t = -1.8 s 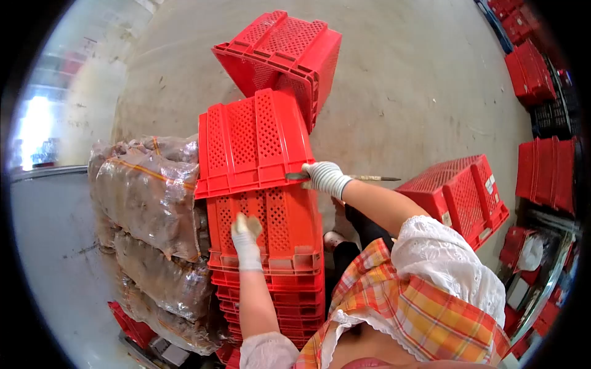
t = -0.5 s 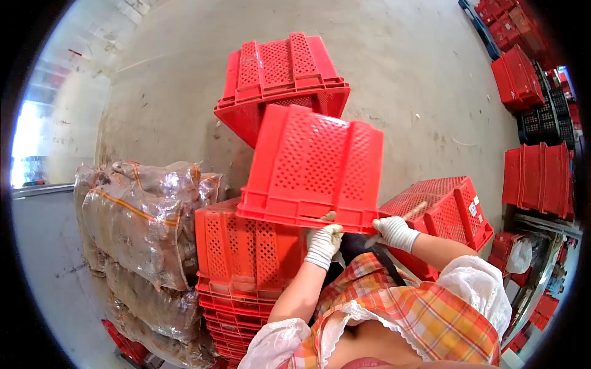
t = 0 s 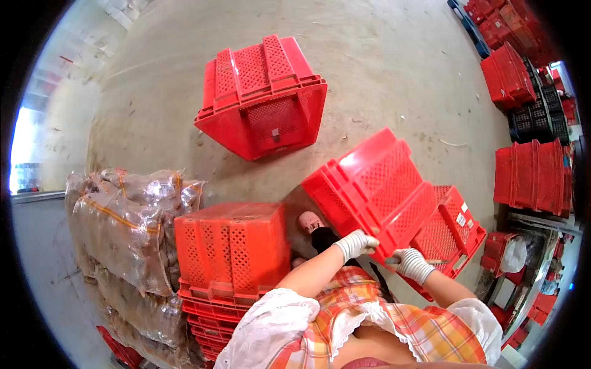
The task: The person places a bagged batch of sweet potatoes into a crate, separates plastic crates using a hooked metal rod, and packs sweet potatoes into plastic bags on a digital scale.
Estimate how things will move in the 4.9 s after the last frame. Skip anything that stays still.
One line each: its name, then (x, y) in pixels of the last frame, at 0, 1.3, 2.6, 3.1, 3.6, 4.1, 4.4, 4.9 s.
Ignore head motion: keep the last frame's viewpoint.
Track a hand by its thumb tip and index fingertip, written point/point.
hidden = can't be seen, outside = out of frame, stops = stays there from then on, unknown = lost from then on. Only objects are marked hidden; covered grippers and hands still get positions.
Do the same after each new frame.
red perforated plastic crate: (371, 194) (382, 197) (372, 268) (359, 301) (376, 309) (381, 340) (383, 363) outside
red perforated plastic crate: (263, 97) (245, 177) (267, 112) stops
red plastic crate with white stickers: (448, 235) (438, 241) (442, 220) (429, 165) (338, 149) stops
hooked metal rod: (423, 262) (441, 306) (476, 281) (447, 280) (430, 289) (345, 356) (230, 314) (246, 353)
left hand: (377, 242)/(378, 235) (223, 194)/(214, 201) (371, 314)/(369, 309) (370, 338)/(366, 334) (397, 341)/(394, 337) (404, 355)/(404, 355) outside outside
right hand: (388, 266)/(395, 263) (447, 279)/(448, 282) (474, 257)/(473, 257) (460, 239)/(461, 235) (418, 242)/(414, 242) (359, 320)/(346, 319) (261, 271)/(250, 278) (356, 358)/(363, 357)

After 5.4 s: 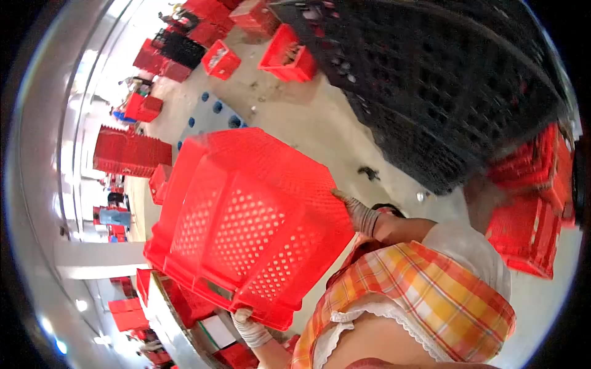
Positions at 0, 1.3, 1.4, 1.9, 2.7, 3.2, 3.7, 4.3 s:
red perforated plastic crate: (249, 226) (179, 49) (181, 37) (193, 19) (213, 6) (228, 3) outside outside
left hand: (248, 311)/(246, 298) (143, 39)/(144, 39) (146, 29)/(146, 29) (153, 15)/(154, 14) (188, 0)/(187, 1) (211, 6)/(210, 9) outside/(213, 2) outside/(208, 0)
right hand: (335, 190)/(320, 199) (224, 58)/(229, 52) (231, 57)/(235, 57) (216, 24)/(220, 23) outside outside outside outside

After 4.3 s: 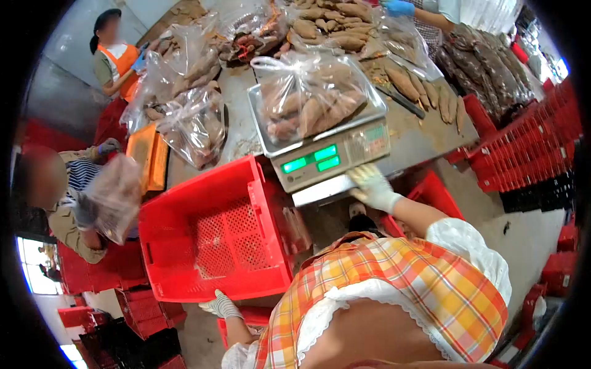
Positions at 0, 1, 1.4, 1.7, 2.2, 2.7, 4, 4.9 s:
red perforated plastic crate: (217, 235) (196, 226) stops
knotted clear bag of sweet potatoes: (310, 98) (321, 88) (310, 94) (309, 80) (309, 72) (314, 66) (314, 56) (330, 58)
left hand: (216, 290)/(199, 302) (297, 61)/(292, 59) (302, 69)/(300, 67) (270, 43)/(276, 47) (266, 51)/(267, 46) (279, 44)/(285, 54) (257, 22)/(259, 17) (305, 60)/(297, 59)
right hand: (354, 193)/(352, 171) (405, 153)/(405, 134) (405, 154)/(403, 135) (405, 152)/(404, 133) (388, 90)/(389, 69) (317, 48)/(316, 49) (342, 71)/(337, 68) (355, 41)/(350, 35)

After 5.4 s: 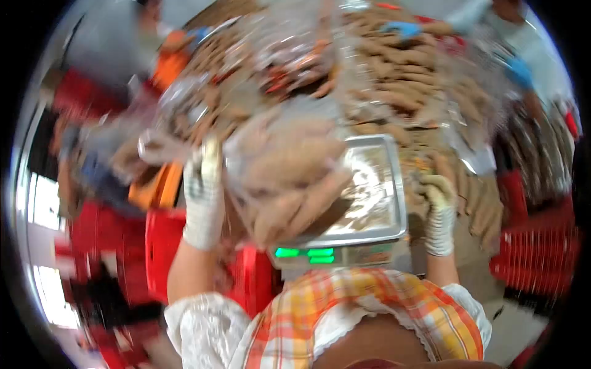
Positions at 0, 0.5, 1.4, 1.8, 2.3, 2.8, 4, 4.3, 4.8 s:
knotted clear bag of sweet potatoes: (286, 173) (176, 265) (227, 248) (222, 254) stops
open clear bag of sweet potatoes: (471, 101) (471, 101) (471, 101) (471, 101) (471, 101) (471, 101) (331, 170) (314, 175) (299, 187)
left hand: (210, 155)/(215, 144) (140, 245)/(151, 252) (237, 241)/(239, 241) (230, 227)/(225, 229) (243, 194)/(236, 193) (252, 150)/(250, 146) (308, 63)/(298, 54) (264, 63)/(272, 65) (208, 123)/(212, 81)
right hand: (429, 187)/(423, 182) (374, 195)/(370, 189) (360, 210)/(360, 204) (384, 198)/(381, 193) (416, 164)/(413, 159) (462, 150)/(466, 150) (400, 118)/(394, 111) (416, 113)/(400, 110) (418, 137)/(409, 106)

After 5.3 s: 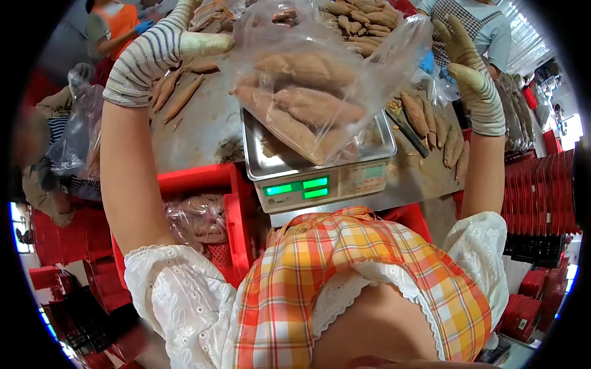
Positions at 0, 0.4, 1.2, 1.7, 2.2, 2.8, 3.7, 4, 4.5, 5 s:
open clear bag of sweet potatoes: (300, 97) (300, 97) (313, 82) (306, 77) (302, 79) (306, 89) (288, 91) (288, 91) (293, 99) (274, 91)
thick sweet potato: hidden hidden hidden (269, 49) (269, 49) (272, 68) (344, 19) (342, 27) (340, 26) (255, 106)
long sweet potato: hidden hidden hidden (328, 54) (329, 78) (329, 81) (329, 86) (329, 86) (329, 86) (314, 85)
left hand: (234, 43)/outside (258, 19)/outside (158, 70)/(160, 55) (205, 93)/(183, 52) (202, 109)/(197, 51) (231, 101)/(209, 46) (186, 111)/(124, 69) (188, 129)/(118, 88) (221, 103)/(188, 65) (172, 99)/(172, 58)
right hand: (451, 65)/(448, 18) (388, 90)/(385, 56) (371, 18)/(361, 13) (399, 25)/(381, 7) (348, 99)/(356, 89) (283, 87)/(263, 67) (384, 3)/(368, 2) (390, 9)/(374, 4) (357, 31)/(353, 7) (261, 96)/(242, 85)

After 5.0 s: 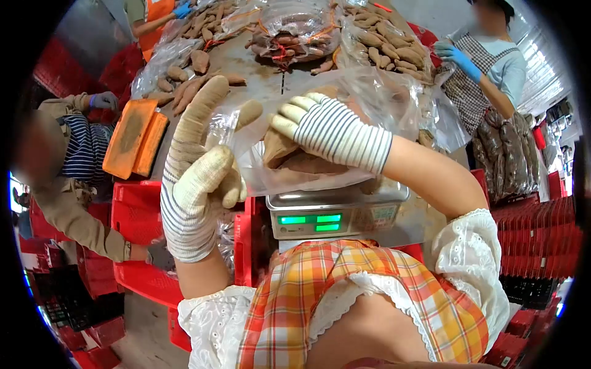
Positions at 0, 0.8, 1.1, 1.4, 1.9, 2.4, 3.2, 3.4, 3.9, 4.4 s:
open clear bag of sweet potatoes: (319, 143) (313, 125) (332, 115) (357, 121) (352, 144) (352, 144) (385, 124) (380, 122) (428, 114) (389, 133)
thick sweet potato: (288, 143) (293, 117) (293, 117) (293, 117) (293, 117) (307, 112) (339, 101) (341, 105) (354, 111) (321, 119)
long sweet potato: (350, 133) (329, 127) (386, 115) (405, 127) (474, 159) (417, 195) (455, 177) stops
left hand: (226, 149)/(219, 88) (212, 165)/(218, 110) (255, 173)/(241, 111) (303, 188)/(261, 108) (287, 185)/(204, 100) (359, 182)/(349, 105) (285, 134)/(292, 127) (228, 138)/(240, 121) (152, 186)/(243, 73) (170, 109)/(299, 60)
right hand: (297, 135)/(280, 120) (338, 148)/(341, 113) (411, 110)/(399, 89) (450, 123)/(437, 110) (491, 161)/(487, 160) (418, 176)/(431, 172) (444, 65)/(424, 69) (463, 57)/(437, 59) (513, 144)/(483, 114) (346, 141)/(334, 111)

